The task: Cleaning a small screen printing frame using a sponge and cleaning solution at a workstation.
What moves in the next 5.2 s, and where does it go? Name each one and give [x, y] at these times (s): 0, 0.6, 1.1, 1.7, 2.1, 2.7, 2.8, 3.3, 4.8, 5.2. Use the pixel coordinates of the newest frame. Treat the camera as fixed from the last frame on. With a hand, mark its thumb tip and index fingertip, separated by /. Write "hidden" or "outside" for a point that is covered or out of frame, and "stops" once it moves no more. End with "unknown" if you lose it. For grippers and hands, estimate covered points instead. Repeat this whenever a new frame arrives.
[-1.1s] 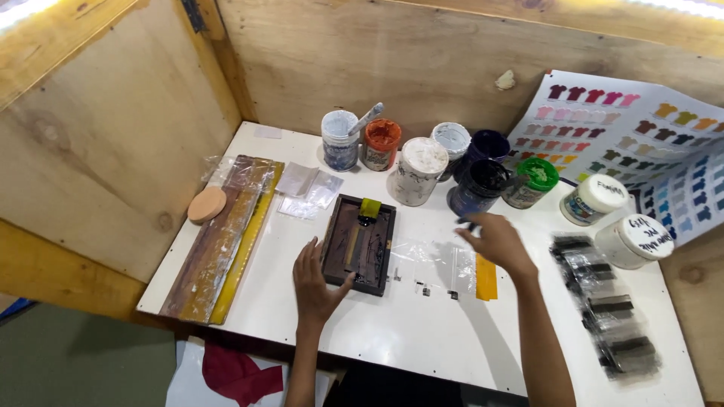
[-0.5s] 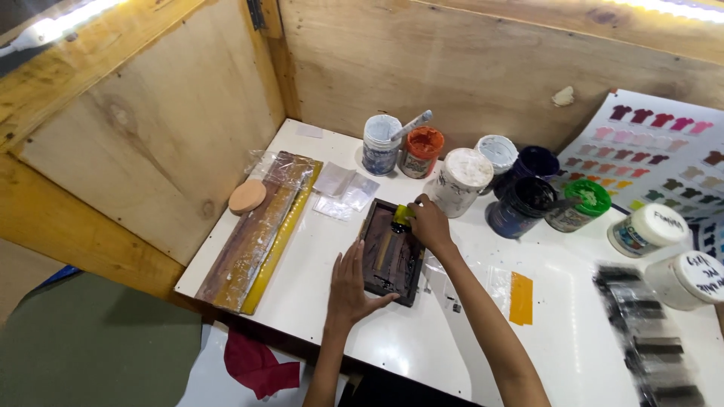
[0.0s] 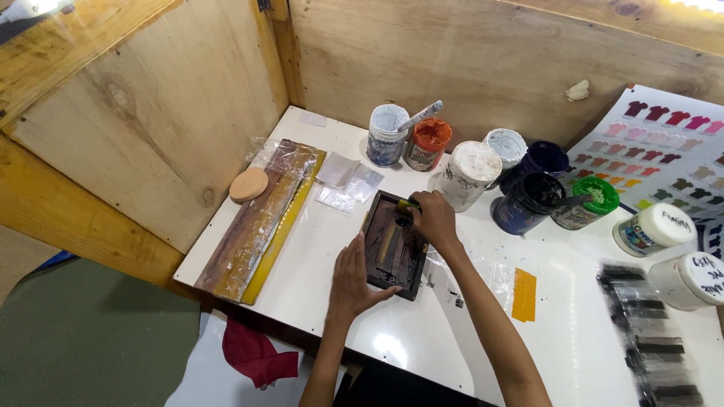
small yellow squeegee: [405, 208] [401, 213] [395, 225] [385, 251] [382, 258] [389, 252] [396, 245] [408, 202] [387, 248] [385, 256]
right hand: [411, 209]/[411, 200] [407, 218]/[407, 214] [405, 233]/[401, 229] [395, 263]/[393, 256] [392, 270]/[389, 263] [396, 262]/[395, 258] [403, 249]/[402, 243] [415, 208]/[417, 206] [399, 254]/[394, 253] [398, 262]/[394, 259]

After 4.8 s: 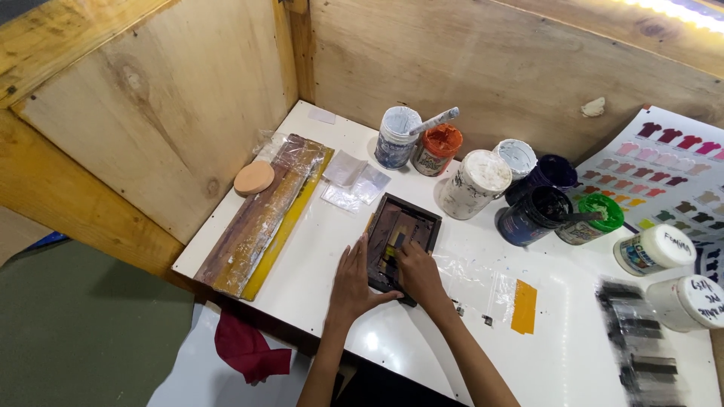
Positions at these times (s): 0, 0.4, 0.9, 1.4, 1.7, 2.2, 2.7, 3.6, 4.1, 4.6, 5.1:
small yellow squeegee: [391, 252] [390, 259] [391, 273] [390, 274] [393, 259] [395, 252] [409, 251] [398, 246] [406, 226] [419, 210] [414, 212]
left hand: [403, 296]/[366, 235] [401, 295]/[366, 236] [402, 295]/[367, 236] [399, 294]/[367, 236] [403, 294]/[367, 235] [402, 282]/[366, 235] [393, 281]/[369, 237] stops
right hand: [401, 259]/[397, 257] [400, 267]/[397, 264] [400, 277]/[397, 271] [399, 282]/[397, 273] [403, 268]/[401, 260] [404, 260]/[402, 251] [413, 258]/[413, 251] [406, 252]/[406, 244] [413, 233]/[415, 227] [424, 215]/[427, 209] [422, 214]/[439, 194]

